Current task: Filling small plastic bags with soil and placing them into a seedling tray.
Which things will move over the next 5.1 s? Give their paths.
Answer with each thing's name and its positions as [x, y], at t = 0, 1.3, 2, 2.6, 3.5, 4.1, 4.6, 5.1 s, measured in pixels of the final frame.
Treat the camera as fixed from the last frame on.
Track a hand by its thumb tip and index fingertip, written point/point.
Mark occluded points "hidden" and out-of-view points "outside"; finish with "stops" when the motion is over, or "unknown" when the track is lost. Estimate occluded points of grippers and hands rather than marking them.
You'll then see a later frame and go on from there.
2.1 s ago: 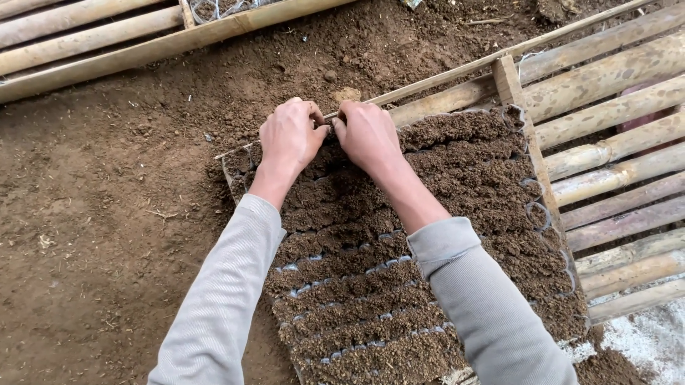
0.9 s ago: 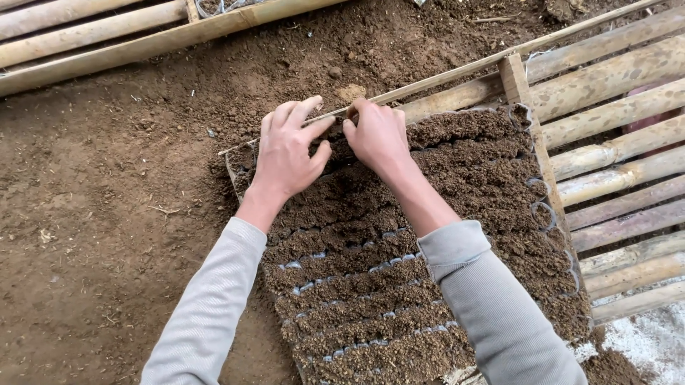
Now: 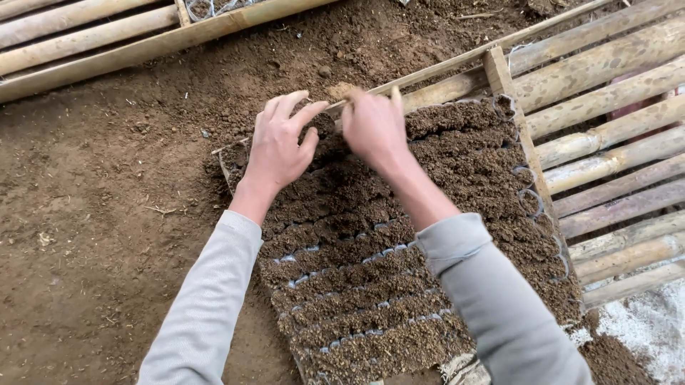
left hand: [311, 132]/[324, 107] outside outside outside outside outside outside outside
right hand: [348, 112]/[342, 109] outside outside outside outside outside outside outside

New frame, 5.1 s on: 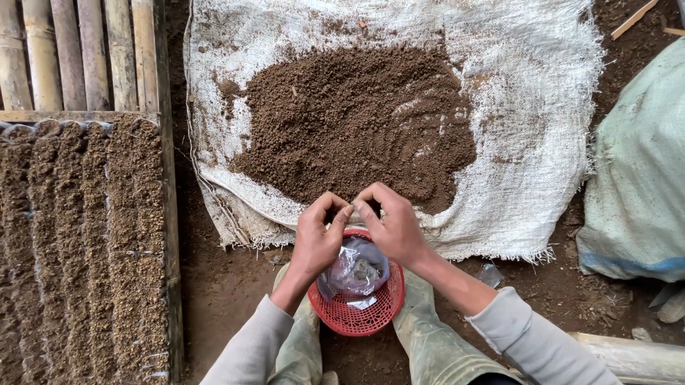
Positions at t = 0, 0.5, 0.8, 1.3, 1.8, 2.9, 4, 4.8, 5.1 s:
left hand: [351, 207]/[352, 213] [349, 204]/[350, 208] [355, 203]/[355, 204] [352, 202]/[353, 206] [358, 216]/[353, 216] [349, 212]/[349, 214] [359, 235]/[352, 247] [343, 215]/[339, 220] [333, 206]/[334, 218]
right hand: [356, 201]/[354, 209] [361, 188]/[357, 199] [359, 194]/[355, 203] [358, 196]/[354, 201] [358, 214]/[353, 214] [351, 216]/[352, 219] [355, 207]/[360, 224] [353, 208]/[355, 222] [355, 204]/[361, 222]

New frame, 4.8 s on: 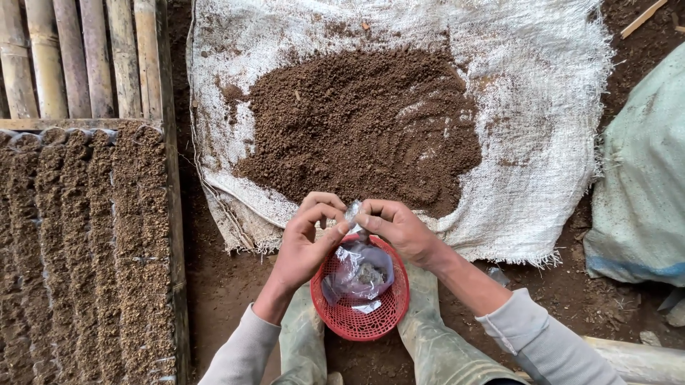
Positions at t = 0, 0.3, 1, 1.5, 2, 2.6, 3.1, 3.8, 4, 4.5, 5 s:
small clear plastic seedling bag: [354, 216] [350, 222] [376, 214] [339, 182] [324, 181] [333, 168] [347, 169] stops
left hand: [347, 222]/[343, 227] [337, 214]/[338, 225] [361, 260]/[375, 228] [344, 234]/[344, 203] [330, 221]/[329, 198] [340, 195]/[342, 179] [354, 190]/[353, 180] [348, 195]/[349, 179] [349, 196]/[346, 181] [345, 195]/[345, 185] [348, 189]/[348, 186]
right hand: [357, 215]/[359, 229] [359, 211]/[365, 229] [372, 198]/[370, 216] [357, 194]/[361, 160] [332, 186]/[331, 138] [362, 145]/[363, 153] [365, 123]/[350, 138] [352, 171]/[354, 136] [377, 151]/[388, 122] [374, 176]/[376, 169] [360, 130]/[347, 141]

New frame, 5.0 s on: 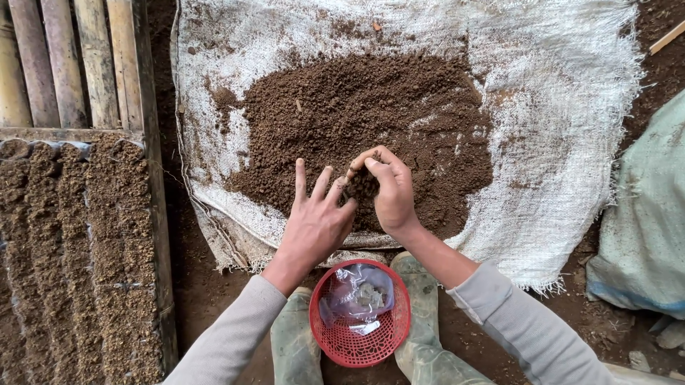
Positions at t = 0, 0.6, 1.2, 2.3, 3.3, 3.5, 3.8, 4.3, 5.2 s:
small clear plastic seedling bag: [347, 195] [352, 195] [346, 194] [348, 198] [336, 197] [334, 196] [329, 201] [319, 202] [340, 205]
left hand: [352, 216]/[351, 209] [350, 225]/[350, 212] [349, 226]/[350, 204] [351, 228]/[353, 207] [349, 216]/[342, 168] [337, 206]/[345, 174] [341, 209]/[344, 187] [336, 202]/[334, 192] [364, 209]/[357, 198]
right hand: [369, 158]/[355, 168] [354, 200]/[353, 176] [358, 189]/[356, 154] [367, 166]/[357, 180] [341, 190]/[349, 195] [332, 189]/[341, 175] [329, 196]/[331, 165] [353, 206]/[346, 182] [371, 154]/[359, 169]

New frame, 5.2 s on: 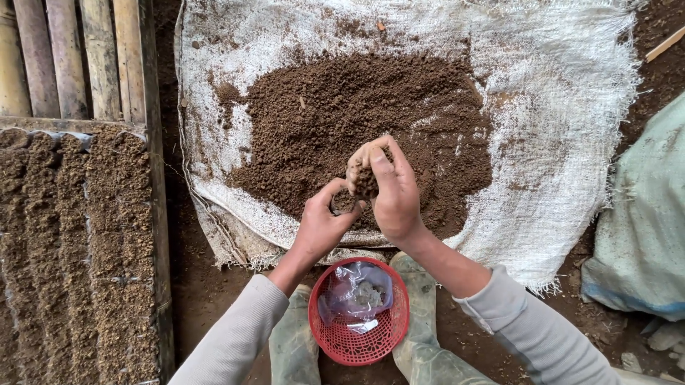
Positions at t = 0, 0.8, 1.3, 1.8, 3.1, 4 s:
left hand: [366, 206]/[359, 195] [347, 208]/[349, 200] [344, 213]/[354, 196] [357, 211]/[352, 194] [358, 206]/[353, 193] [364, 211]/[357, 204]
right hand: [376, 150]/[364, 166] [335, 214]/[332, 201] [349, 210]/[337, 194] [362, 212]/[348, 199] [368, 207]/[362, 189] [364, 170]/[354, 189]

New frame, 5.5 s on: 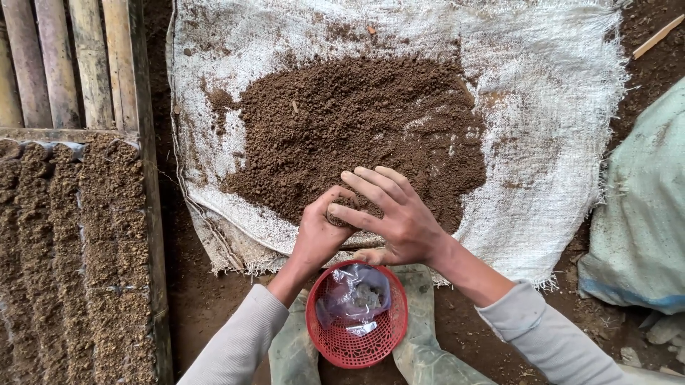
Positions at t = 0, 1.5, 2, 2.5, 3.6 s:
small clear plastic seedling bag: [341, 212] [350, 213] [332, 228] [205, 242] outside
left hand: [365, 223]/[359, 209] [363, 229]/[362, 203] [349, 239]/[335, 206] [228, 255]/[205, 227] outside
right hand: [354, 263]/[330, 213] [356, 207]/[360, 197] [329, 233]/[336, 218] [210, 243]/[218, 233] outside

